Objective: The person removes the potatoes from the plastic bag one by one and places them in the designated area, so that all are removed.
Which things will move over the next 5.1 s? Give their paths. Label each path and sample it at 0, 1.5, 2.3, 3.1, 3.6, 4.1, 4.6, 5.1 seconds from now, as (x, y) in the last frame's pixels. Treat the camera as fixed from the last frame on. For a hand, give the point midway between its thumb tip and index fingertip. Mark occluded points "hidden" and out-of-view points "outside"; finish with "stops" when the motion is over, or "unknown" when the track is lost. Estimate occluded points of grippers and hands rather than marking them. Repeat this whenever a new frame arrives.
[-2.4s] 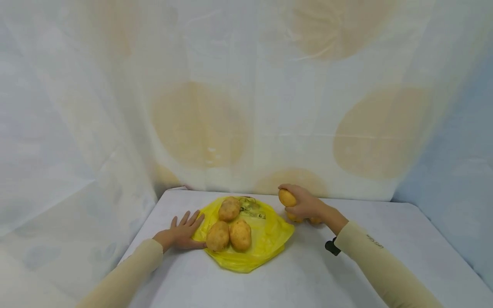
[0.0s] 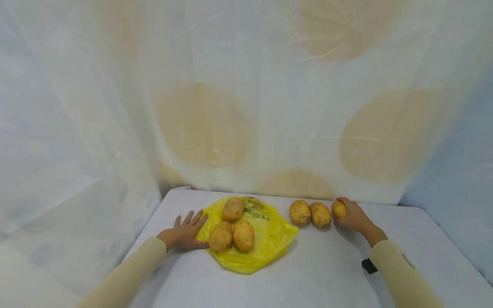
right hand: (337, 211) (336, 213) (338, 209) (360, 206) (350, 205) (331, 205) (311, 206) (293, 213)

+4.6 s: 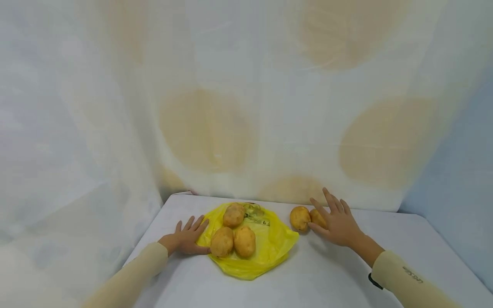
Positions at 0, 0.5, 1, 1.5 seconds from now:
right hand: (311, 211) (294, 217) (278, 219) (254, 225)

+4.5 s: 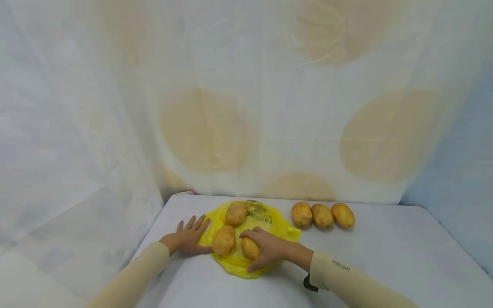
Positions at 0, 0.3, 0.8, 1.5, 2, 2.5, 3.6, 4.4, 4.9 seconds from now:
yellow-brown potato: (251, 247) (254, 244) (265, 241) (299, 234) (303, 241) stops
right hand: (244, 253) (246, 248) (256, 243) (291, 235) (296, 242) (298, 242) (299, 239) (301, 236) (301, 218)

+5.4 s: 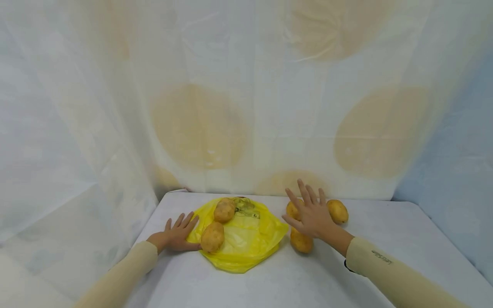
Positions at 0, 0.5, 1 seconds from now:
right hand: (286, 203) (277, 195) (258, 200)

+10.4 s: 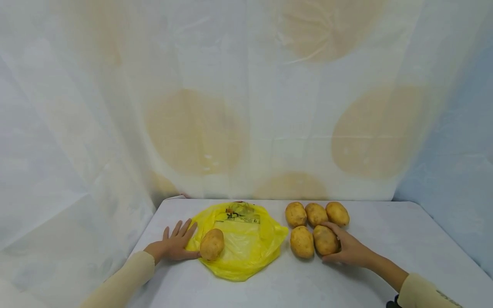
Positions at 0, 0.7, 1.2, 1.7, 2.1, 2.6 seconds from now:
right hand: (322, 238) (349, 215) (352, 212) (330, 204) (301, 210) (282, 212)

